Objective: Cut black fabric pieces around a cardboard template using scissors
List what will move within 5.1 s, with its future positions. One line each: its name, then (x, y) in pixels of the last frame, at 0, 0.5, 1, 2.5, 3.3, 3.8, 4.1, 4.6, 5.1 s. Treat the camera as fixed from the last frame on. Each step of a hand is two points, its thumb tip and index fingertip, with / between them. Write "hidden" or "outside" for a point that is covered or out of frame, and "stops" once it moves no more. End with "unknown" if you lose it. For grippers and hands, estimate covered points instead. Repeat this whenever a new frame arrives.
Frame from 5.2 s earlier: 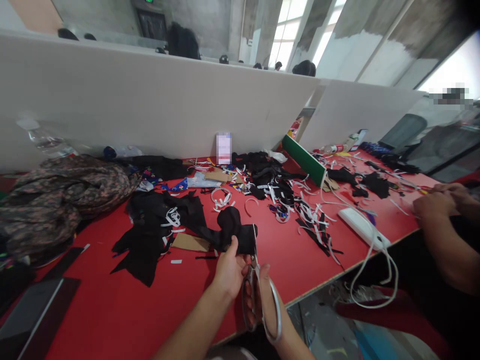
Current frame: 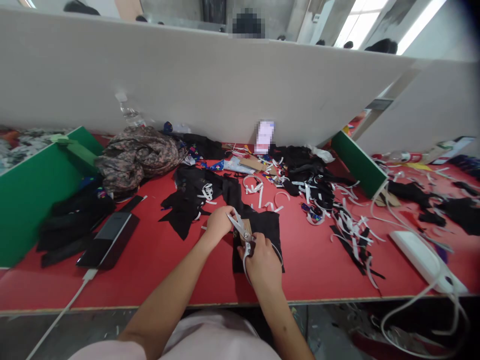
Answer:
large metal scissors: (245, 238) (244, 237) (258, 231) (257, 232) (256, 231) (279, 240) (276, 277) (268, 272) (264, 265)
rectangular cardboard template: (245, 229) (245, 229) (244, 237) (245, 234) (241, 232) (237, 227) (235, 221) (234, 216) (234, 216)
black fabric piece: (263, 230) (264, 231) (256, 241) (258, 240) (254, 235) (253, 231) (249, 224) (248, 216) (247, 216)
left hand: (238, 217)/(236, 219) (238, 217)/(236, 218) (238, 215)/(236, 217) (248, 233)/(248, 226) (246, 230)/(246, 225) (241, 227)/(242, 218) (238, 221)/(239, 212) (238, 215)/(239, 207) (239, 215)/(238, 207)
right hand: (244, 247)/(252, 239) (241, 245)/(250, 237) (253, 241)/(263, 233) (253, 240)/(263, 233) (252, 237)/(260, 229) (268, 235)/(270, 231) (280, 273)/(267, 281) (271, 270)/(261, 286) (265, 264)/(257, 278)

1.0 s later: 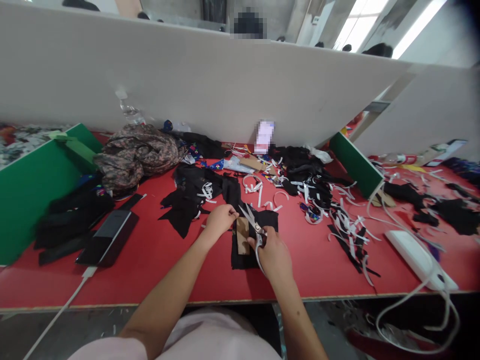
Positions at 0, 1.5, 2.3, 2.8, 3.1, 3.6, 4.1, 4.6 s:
large metal scissors: (257, 230) (256, 230) (255, 229) (278, 238) (275, 275) (267, 269) (263, 263) (262, 262)
rectangular cardboard template: (243, 236) (244, 233) (241, 231) (236, 225) (235, 220) (234, 214) stops
black fabric piece: (255, 240) (257, 239) (254, 233) (253, 229) (249, 222) (248, 215) stops
left hand: (237, 214)/(236, 216) (247, 232)/(247, 224) (246, 229)/(246, 224) (241, 225)/(242, 217) (238, 219)/(238, 211) (238, 214)/(239, 206) stops
right hand: (252, 240)/(262, 232) (252, 238)/(263, 232) (251, 236)/(259, 228) (267, 234)/(270, 230) (279, 270)/(266, 279) (270, 268)/(260, 284) (265, 261)/(256, 276) (263, 263)/(257, 278)

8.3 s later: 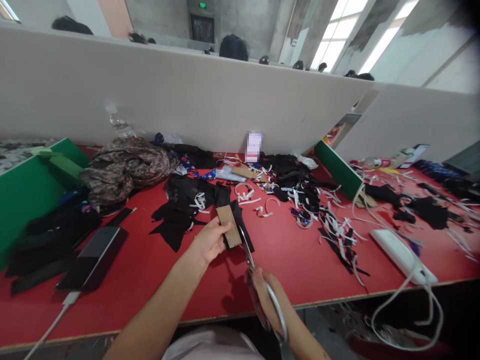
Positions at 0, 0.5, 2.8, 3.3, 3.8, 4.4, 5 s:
large metal scissors: (253, 271) (253, 271) hidden (251, 264) (251, 263) (252, 260) (252, 257)

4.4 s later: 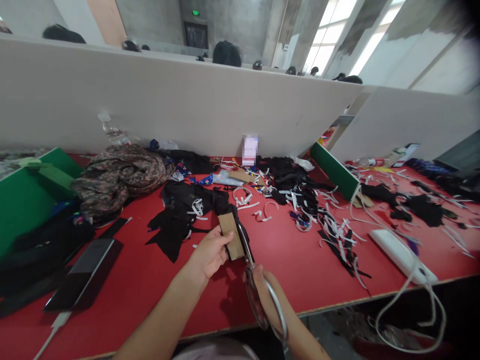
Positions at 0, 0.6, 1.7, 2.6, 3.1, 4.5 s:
rectangular cardboard template: (231, 236) (233, 237) (233, 237) (236, 241) (238, 244) (238, 245)
black fabric piece: (241, 231) (243, 232) (243, 234) (246, 237) (249, 241) (250, 243)
left hand: (236, 234)/(236, 226) (238, 235)/(238, 227) (238, 236)/(239, 228) (242, 241)/(242, 232) stops

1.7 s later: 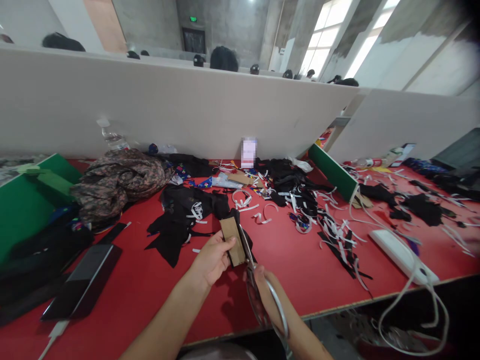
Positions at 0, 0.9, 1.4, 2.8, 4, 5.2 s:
rectangular cardboard template: (233, 241) (236, 245) (238, 247) (238, 249) (239, 251) (239, 256)
black fabric piece: (243, 237) (246, 240) (249, 244) (250, 246) (253, 249) (253, 251)
left hand: (238, 239)/(238, 232) (242, 244)/(242, 235) (244, 246)/(243, 237) (244, 247)/(242, 239) (244, 248)/(245, 239) (246, 253)/(245, 242)
right hand: (256, 265)/(246, 281) (259, 263)/(248, 281) (261, 263)/(248, 279) (261, 262)/(250, 281) (263, 266)/(251, 282) (265, 265)/(257, 288)

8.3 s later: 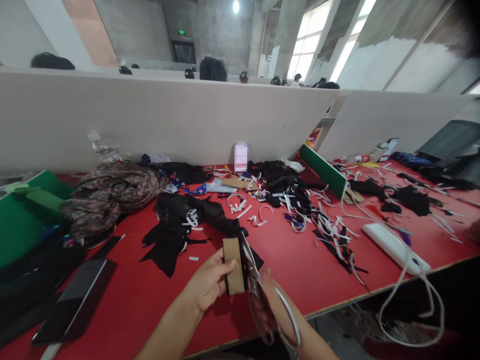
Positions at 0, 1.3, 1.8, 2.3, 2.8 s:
left hand: (239, 262)/(241, 249) (242, 266)/(243, 253) (244, 267)/(245, 255) (246, 270)/(246, 259) (230, 259)/(231, 245)

